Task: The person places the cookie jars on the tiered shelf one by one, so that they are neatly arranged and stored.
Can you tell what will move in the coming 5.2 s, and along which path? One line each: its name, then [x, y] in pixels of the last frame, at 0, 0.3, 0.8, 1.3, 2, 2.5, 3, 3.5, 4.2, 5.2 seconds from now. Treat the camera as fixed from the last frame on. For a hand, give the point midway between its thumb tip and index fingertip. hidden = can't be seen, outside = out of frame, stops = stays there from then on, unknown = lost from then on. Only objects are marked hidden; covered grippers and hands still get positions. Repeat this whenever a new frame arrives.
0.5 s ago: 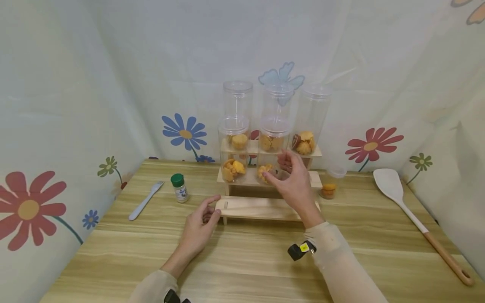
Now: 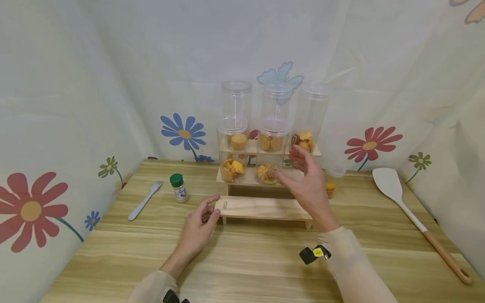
small clear cookie jar with lid: [332, 183] [332, 183] [332, 183] [332, 183] [332, 183] [331, 183] [331, 183] [346, 165] [325, 158] [308, 163]
right hand: [279, 159] [301, 157] [336, 154] [337, 165] [327, 176] [325, 179] [325, 179] [337, 165] [317, 160] [302, 164]

